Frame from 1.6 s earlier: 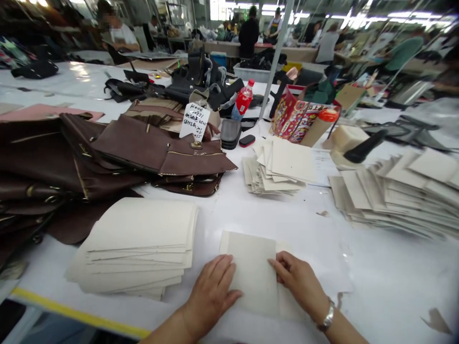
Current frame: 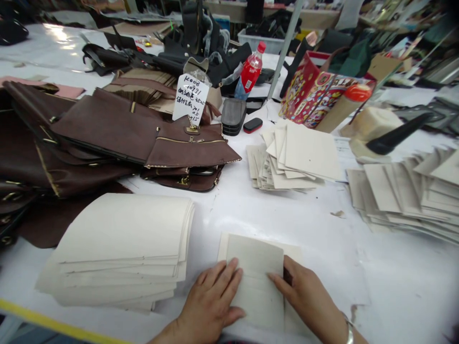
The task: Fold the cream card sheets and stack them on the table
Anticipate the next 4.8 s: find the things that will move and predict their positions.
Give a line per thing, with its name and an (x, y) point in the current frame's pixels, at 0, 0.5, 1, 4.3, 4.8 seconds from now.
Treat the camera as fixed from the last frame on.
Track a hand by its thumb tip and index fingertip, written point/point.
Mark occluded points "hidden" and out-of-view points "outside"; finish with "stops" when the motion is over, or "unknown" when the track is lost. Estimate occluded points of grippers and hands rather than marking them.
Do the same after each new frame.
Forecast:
grey-cream square card: (255, 282) (248, 276) (251, 274) outside outside
long cream sheet: (260, 284) (257, 280) (261, 279) outside outside
cream square card with hole: (311, 151) (311, 151) (311, 151) (304, 143) (309, 142)
left hand: (240, 313)/(242, 275) (239, 305)/(243, 274) (231, 293)/(235, 274) unknown
right hand: (274, 272)/(276, 269) (251, 295)/(257, 253) (248, 312)/(243, 269) (306, 164)/(304, 154) (315, 160)/(308, 156)

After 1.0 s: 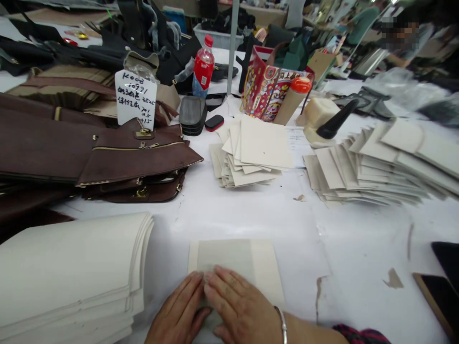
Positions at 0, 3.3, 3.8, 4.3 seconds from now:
grey-cream square card: (226, 277) (409, 144) stops
long cream sheet: (235, 280) (442, 154) stops
cream square card with hole: (265, 142) (256, 137) (259, 136) (344, 87)
long cream sheet: (72, 260) hidden (54, 260) (226, 283)
right hand: (219, 324)/(209, 279) (255, 159)/(254, 148) (262, 153)/(257, 150) (446, 77)/(394, 93)

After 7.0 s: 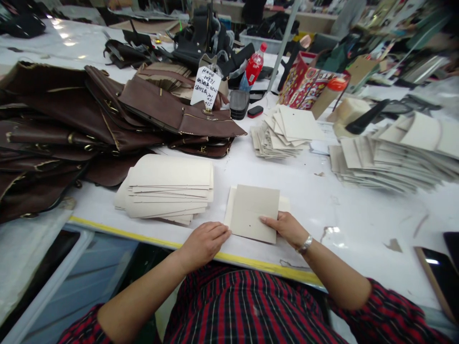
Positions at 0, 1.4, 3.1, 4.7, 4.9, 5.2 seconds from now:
cream square card with hole: (255, 213) (254, 210) (252, 205) hidden hidden outside
long cream sheet: (232, 209) (257, 213) (256, 211) outside stops
long cream sheet: (172, 172) (172, 172) (172, 172) (170, 171) (171, 162) (169, 176)
left hand: (221, 242)/(233, 234) (255, 249)/(263, 238) (241, 222)/(244, 206) (197, 179)/(196, 173) (171, 154)/(171, 149) (192, 187)/(196, 178)
right hand: (263, 218)/(259, 217) (272, 223)/(277, 226) (253, 214)/(259, 189) unknown

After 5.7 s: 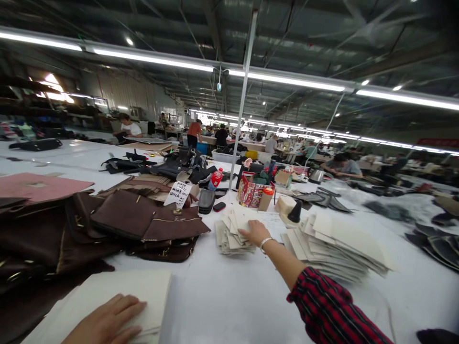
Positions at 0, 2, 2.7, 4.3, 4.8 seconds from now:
long cream sheet: (115, 304) hidden (259, 331) stops
cream square card with hole: (247, 220) (296, 303) (278, 277) stops
grey-cream square card: hidden (257, 230) (251, 223) stops
right hand: (242, 230)/(249, 224) (342, 341)/(330, 315) (295, 300)/(280, 285) (259, 238)/(254, 231) (252, 231)/(255, 231)

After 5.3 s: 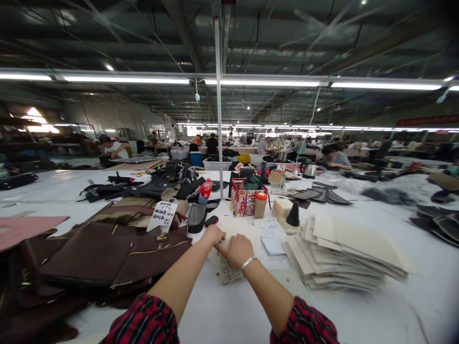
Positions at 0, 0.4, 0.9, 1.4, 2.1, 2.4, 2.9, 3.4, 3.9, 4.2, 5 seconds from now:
grey-cream square card: (240, 235) (235, 238) (230, 232) (230, 223) (232, 212) (238, 214) (247, 246) (284, 261) (302, 275) (278, 317) outside
cream square card: hidden hidden hidden (227, 228) (232, 214) (235, 216) (235, 235) (224, 235) (238, 240) (240, 244) (240, 244)
left hand: (222, 230)/(219, 229) (216, 233)/(215, 233) (224, 237)/(224, 233) (227, 233)/(228, 223) (233, 225)/(236, 226) (236, 231)/(237, 236) (238, 247)/(239, 242) (207, 236)/(210, 228) (232, 232)/(224, 222) (272, 326)/(266, 296) outside
right hand: (217, 245)/(231, 242) (213, 253)/(222, 241) (226, 240)/(230, 241) (233, 232)/(234, 226) (240, 222)/(238, 214) (245, 230)/(239, 225) (246, 243)/(248, 232) (305, 254)/(296, 255) (330, 279)/(315, 272) outside/(273, 332) outside

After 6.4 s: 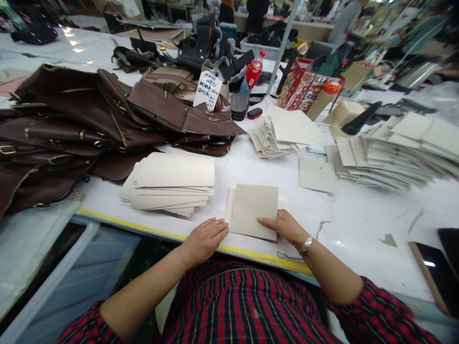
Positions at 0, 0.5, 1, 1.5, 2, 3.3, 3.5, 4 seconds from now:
left hand: (219, 239)/(232, 231) (226, 238)/(234, 232) (233, 234)/(235, 235) (227, 235)/(233, 233) (225, 235)/(232, 233) (234, 234)/(238, 232) stops
right hand: (260, 219)/(257, 214) (261, 220)/(257, 214) (261, 220)/(257, 215) (267, 223)/(260, 215) (262, 221)/(258, 214) (266, 221)/(268, 222) (270, 221)/(277, 225) (270, 221)/(277, 225)

